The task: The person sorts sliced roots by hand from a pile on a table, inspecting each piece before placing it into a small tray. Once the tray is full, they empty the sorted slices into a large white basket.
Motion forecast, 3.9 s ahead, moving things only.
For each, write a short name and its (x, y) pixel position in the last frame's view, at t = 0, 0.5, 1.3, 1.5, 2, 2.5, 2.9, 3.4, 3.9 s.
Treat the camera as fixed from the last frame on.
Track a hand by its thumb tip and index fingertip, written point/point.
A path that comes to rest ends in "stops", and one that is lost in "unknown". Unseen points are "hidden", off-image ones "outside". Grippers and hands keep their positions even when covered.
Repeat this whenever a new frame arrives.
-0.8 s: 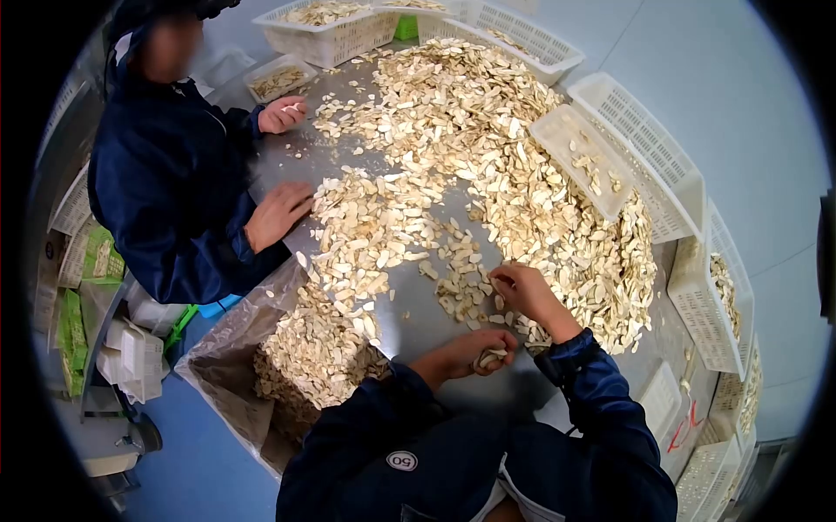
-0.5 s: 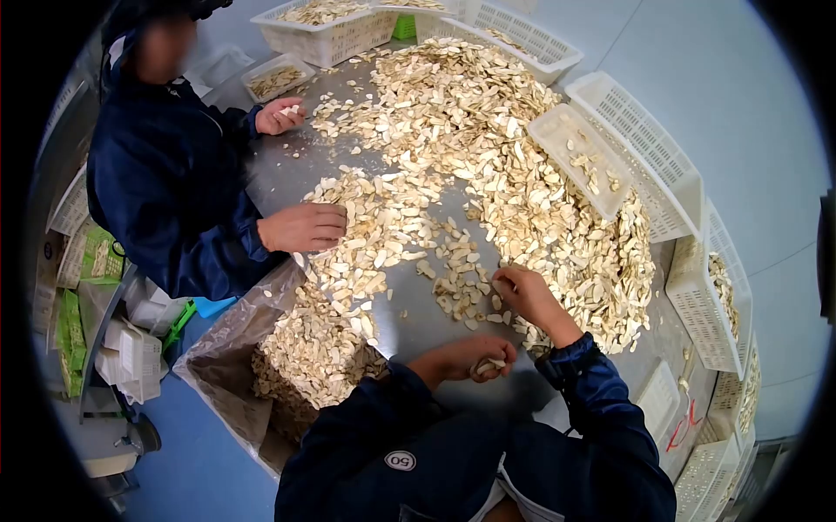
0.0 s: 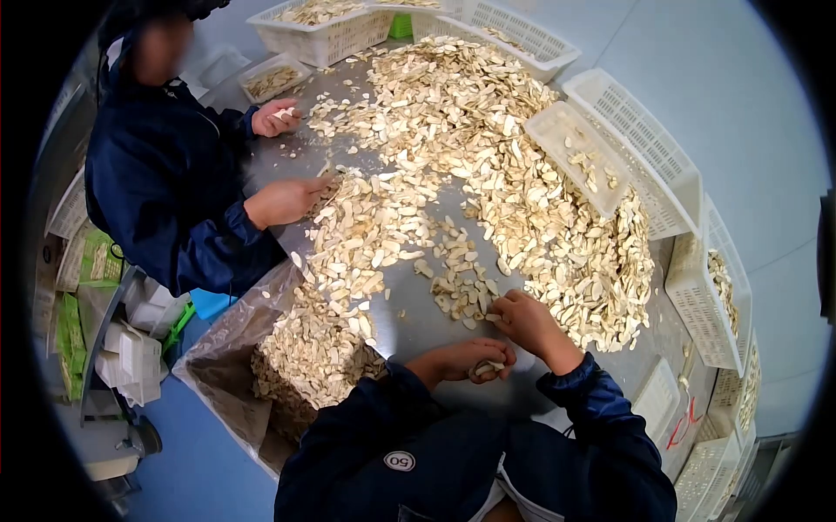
handful of pale root slices: (486, 371) (485, 354) (484, 354) (485, 354) (484, 355) (485, 352) (478, 338) stops
pale root slice: hidden hidden hidden hidden hidden (467, 274) (485, 302) hidden hidden
left hand: (505, 356)/(511, 363) (499, 330)/(509, 338) (497, 342)/(506, 343) (498, 342)/(506, 343) (499, 341)/(507, 341) (498, 332)/(506, 338) (478, 302)/(496, 321) (480, 305)/(497, 317) (489, 315)/(498, 323)
right hand: (499, 318)/(496, 309) (510, 301)/(510, 295) (479, 296)/(479, 291) (483, 298)/(482, 292) (478, 265)/(476, 261) (471, 274)/(469, 267) (482, 283)/(479, 286) (478, 277)/(485, 274) (464, 239)/(464, 235)

